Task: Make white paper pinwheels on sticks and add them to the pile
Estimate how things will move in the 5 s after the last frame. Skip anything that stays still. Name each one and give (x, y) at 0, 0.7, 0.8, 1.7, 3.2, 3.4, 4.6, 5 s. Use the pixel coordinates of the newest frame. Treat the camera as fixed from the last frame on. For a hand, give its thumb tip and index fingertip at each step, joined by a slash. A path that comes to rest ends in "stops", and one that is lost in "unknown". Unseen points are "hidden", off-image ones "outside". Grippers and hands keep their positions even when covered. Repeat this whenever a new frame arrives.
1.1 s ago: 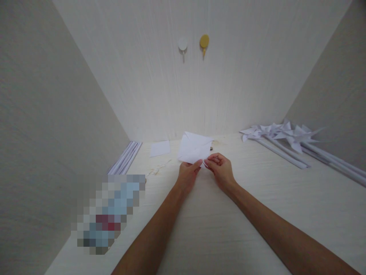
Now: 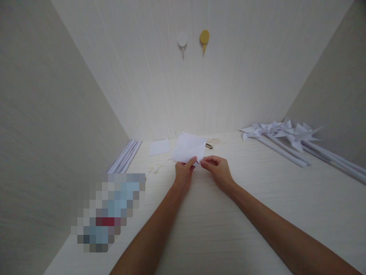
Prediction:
white paper square with diagonal cuts: (189, 148) (189, 147) (190, 148) (188, 146) (172, 146) stops
small metal thread snips: (208, 146) (208, 146) (208, 146) (208, 146) (193, 166) (193, 167) (191, 165) (191, 165)
left hand: (197, 157)/(195, 155) (198, 157)/(195, 157) (198, 158)/(195, 156) (195, 156)/(191, 160) (183, 153)/(181, 154) stops
right hand: (199, 162)/(201, 162) (199, 164)/(204, 161) (199, 164)/(204, 161) (202, 162)/(207, 161) (196, 163)/(193, 168) (194, 165)/(191, 169) (193, 168)/(190, 173) (192, 168)/(190, 173)

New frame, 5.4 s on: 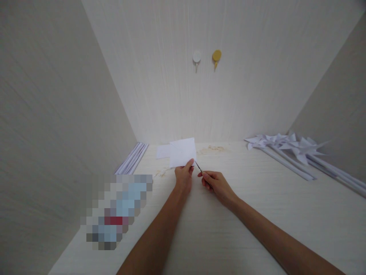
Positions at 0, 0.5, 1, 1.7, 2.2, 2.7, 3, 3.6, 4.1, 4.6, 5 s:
white paper square with diagonal cuts: (182, 152) (184, 152) (183, 152) (181, 152) (185, 151) (196, 152) (198, 152) (199, 154) (197, 159) (203, 160) (205, 162)
small metal thread snips: (200, 170) (200, 170) (200, 169) (223, 165) (223, 165) (239, 166) stops
left hand: (193, 159)/(190, 161) (194, 159)/(189, 161) (194, 159)/(189, 161) (193, 159)/(187, 159) (196, 159)/(190, 159) (205, 164)/(203, 166) (206, 165)/(204, 168) (206, 165)/(203, 166) (196, 159)/(193, 156) (204, 161)/(201, 160) (205, 163)/(203, 162)
right hand: (200, 173)/(197, 178) (200, 173)/(197, 179) (201, 172)/(197, 178) (227, 166)/(224, 167) (226, 166)/(222, 163) (206, 170)/(207, 166) (208, 170)/(209, 166) (206, 172)/(206, 170) (206, 170)/(208, 171) (209, 166)/(211, 168) (209, 166)/(208, 168)

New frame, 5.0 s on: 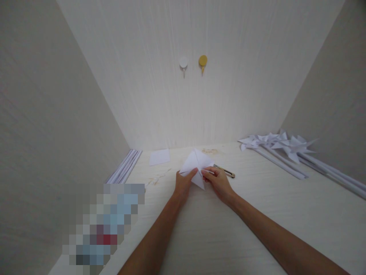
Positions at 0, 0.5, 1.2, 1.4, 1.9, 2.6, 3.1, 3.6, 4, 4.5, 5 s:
left hand: (198, 169)/(196, 167) (199, 171)/(199, 169) (199, 176)/(197, 168) (200, 176)/(197, 169) (199, 173)/(194, 166) (201, 174)/(196, 167) (200, 173)/(196, 168) (194, 171)/(191, 168) (197, 171)/(194, 168) (198, 173)/(195, 169) (202, 172)/(198, 167)
right hand: (201, 171)/(201, 174) (203, 171)/(204, 176) (202, 174)/(204, 177) (202, 174)/(203, 178) (203, 172)/(205, 167) (203, 171)/(205, 173) (202, 172)/(205, 174) (201, 174)/(208, 158) (199, 175)/(202, 173) (200, 175)/(200, 176) (203, 173)/(203, 174)

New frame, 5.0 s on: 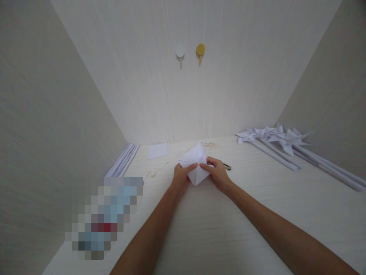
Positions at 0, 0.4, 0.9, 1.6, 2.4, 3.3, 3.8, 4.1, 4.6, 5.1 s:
white paper square with diagonal cuts: (197, 163) (194, 171) (194, 172) (186, 161) (192, 161) (196, 163) (196, 163) (196, 164) (197, 166) (192, 165)
left hand: (199, 164)/(195, 160) (190, 166)/(191, 160) (195, 171)/(194, 163) (184, 160)/(180, 155) (191, 161)/(183, 153) (197, 165)/(190, 155) (197, 165)/(189, 156) (197, 165)/(190, 156) (195, 168)/(189, 155) (191, 164)/(182, 154)

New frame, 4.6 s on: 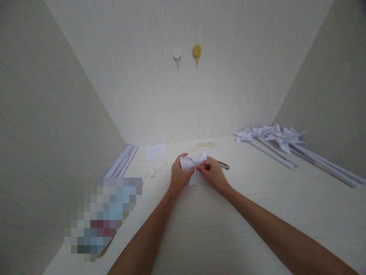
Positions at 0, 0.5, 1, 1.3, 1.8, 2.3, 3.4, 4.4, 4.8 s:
white paper square with diagonal cuts: (195, 166) (190, 165) (187, 161) (186, 161) (189, 160) (192, 160) (191, 159) (195, 163) (195, 164)
left hand: (193, 168)/(187, 155) (189, 164)/(181, 154) (185, 159)/(182, 157) (184, 159)/(181, 157) (187, 159)/(183, 155) (194, 163)/(188, 155) (192, 163)/(186, 156) (195, 166)/(190, 157) (195, 166)/(189, 156)
right hand: (197, 166)/(198, 170) (200, 164)/(198, 161) (192, 175)/(191, 172) (194, 176)/(189, 170) (193, 166)/(192, 168) (196, 162)/(197, 170) (193, 165)/(196, 171) (200, 163)/(199, 165) (200, 162)/(199, 165)

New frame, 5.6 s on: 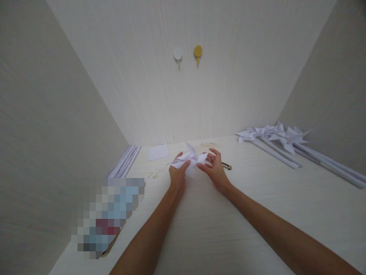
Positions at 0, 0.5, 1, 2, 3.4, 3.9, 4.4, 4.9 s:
white paper square with diagonal cuts: (193, 160) (197, 162) (195, 161) (199, 163) (197, 180) (187, 169) (188, 168) (192, 166)
left hand: (190, 160)/(182, 152) (196, 163)/(191, 156) (195, 162)/(189, 156) (198, 164)/(193, 159) unknown
right hand: (197, 164)/(208, 150) (200, 161)/(199, 160) (199, 162)/(201, 165) (201, 163)/(208, 155) (199, 175)/(203, 155) (193, 185)/(191, 178) (192, 177)/(194, 176) (195, 167)/(196, 171)

